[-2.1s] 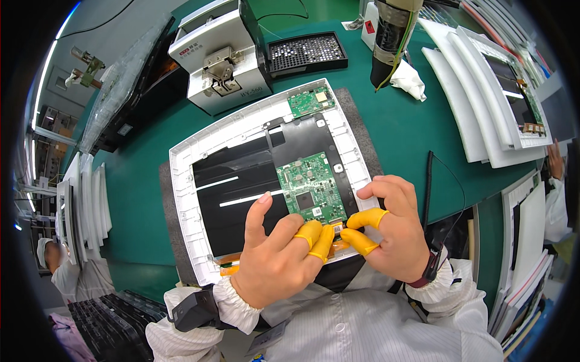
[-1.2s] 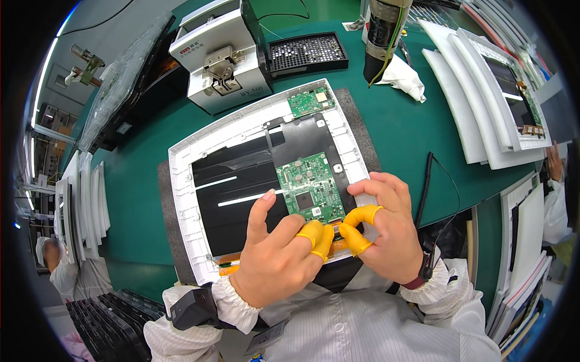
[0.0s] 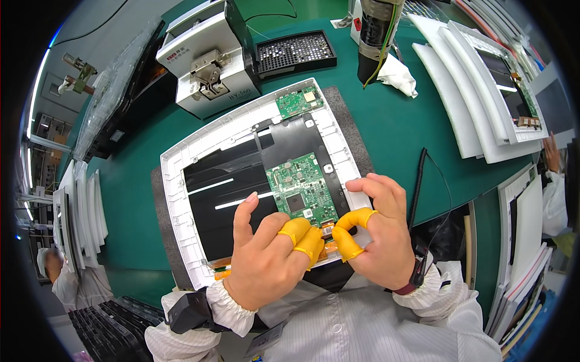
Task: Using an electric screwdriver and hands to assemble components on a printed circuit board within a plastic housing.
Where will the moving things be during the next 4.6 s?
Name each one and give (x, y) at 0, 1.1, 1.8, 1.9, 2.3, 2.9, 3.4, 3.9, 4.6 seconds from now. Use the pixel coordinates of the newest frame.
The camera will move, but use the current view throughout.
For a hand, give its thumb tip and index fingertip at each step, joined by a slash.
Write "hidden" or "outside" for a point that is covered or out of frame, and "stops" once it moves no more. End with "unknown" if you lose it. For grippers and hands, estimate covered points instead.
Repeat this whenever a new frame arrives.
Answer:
left hand: (305, 248)/(300, 248) (307, 248)/(304, 243) (312, 247)/(307, 243) (312, 248)/(303, 249) (305, 250)/(301, 248) (308, 250)/(303, 247) (304, 253)/(299, 250) (304, 252)/(302, 245) (307, 252)/(312, 236)
right hand: (344, 234)/(350, 225) (343, 234)/(350, 222) (343, 240)/(338, 223) stops

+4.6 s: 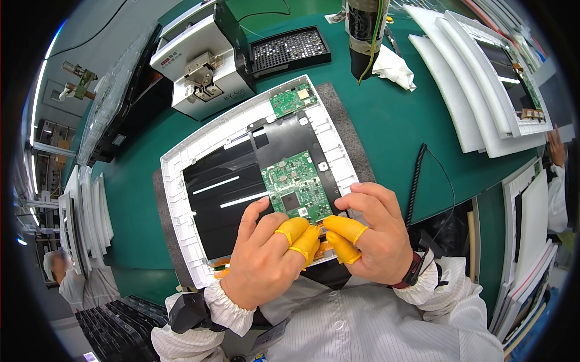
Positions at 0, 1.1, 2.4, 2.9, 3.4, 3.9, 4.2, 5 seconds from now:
left hand: (305, 250)/(309, 234) (306, 250)/(310, 235) (311, 250)/(318, 234) (308, 254)/(304, 246) (312, 251)/(307, 244) (316, 249)/(309, 243) (316, 245)/(312, 239) (309, 250)/(310, 236)
right hand: (339, 242)/(337, 224) (346, 240)/(340, 222) (343, 248)/(342, 225) (338, 254)/(341, 230) (339, 253)/(342, 229) (337, 253)/(341, 228) (338, 252)/(344, 224) (342, 250)/(344, 224)

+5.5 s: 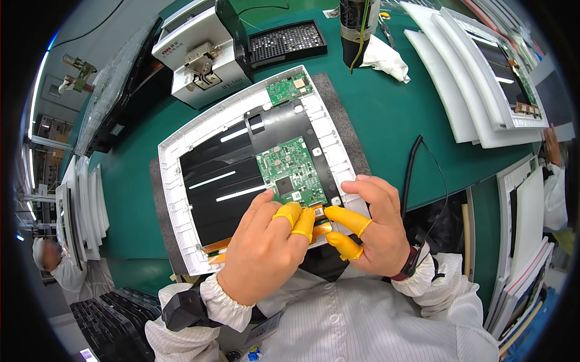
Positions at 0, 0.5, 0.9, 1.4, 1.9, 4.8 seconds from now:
orange flex ribbon cable with white labels: (319, 212) (318, 217) (324, 215) (328, 214) (326, 214) (272, 226)
left hand: (305, 236)/(303, 222) (309, 239)/(305, 224) (307, 239)/(308, 225) (307, 241)/(304, 233) (309, 237)/(302, 231) (249, 281)/(238, 280)
right hand: (334, 237)/(337, 213) (333, 236)/(337, 217) (335, 234)/(335, 207) (338, 227)/(328, 200) (351, 223)/(334, 207) unknown

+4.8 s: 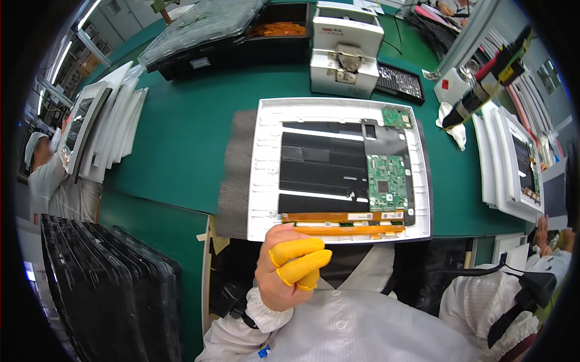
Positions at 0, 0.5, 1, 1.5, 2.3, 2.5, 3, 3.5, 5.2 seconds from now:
orange flex ribbon cable with white labels: (349, 216) (349, 216) (349, 216) (349, 216) (349, 216) (349, 216) (382, 217) (379, 220) (376, 219)
left hand: (318, 260)/(322, 253) (294, 236)/(295, 228) (304, 227)/(303, 213) (360, 214)/(369, 202) (365, 206)/(365, 197) (365, 224)/(366, 210) (362, 226)/(368, 216) (369, 228)/(368, 220) (362, 230)/(367, 217)

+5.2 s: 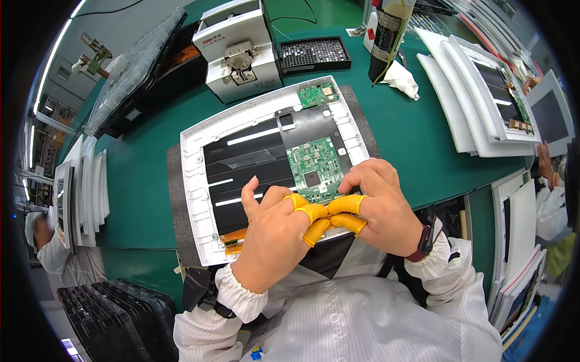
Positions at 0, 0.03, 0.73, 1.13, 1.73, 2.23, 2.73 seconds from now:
left hand: (315, 227)/(314, 213) (315, 227)/(314, 214) (314, 225)/(314, 213) (312, 222)/(315, 212) (312, 225)/(307, 231) stops

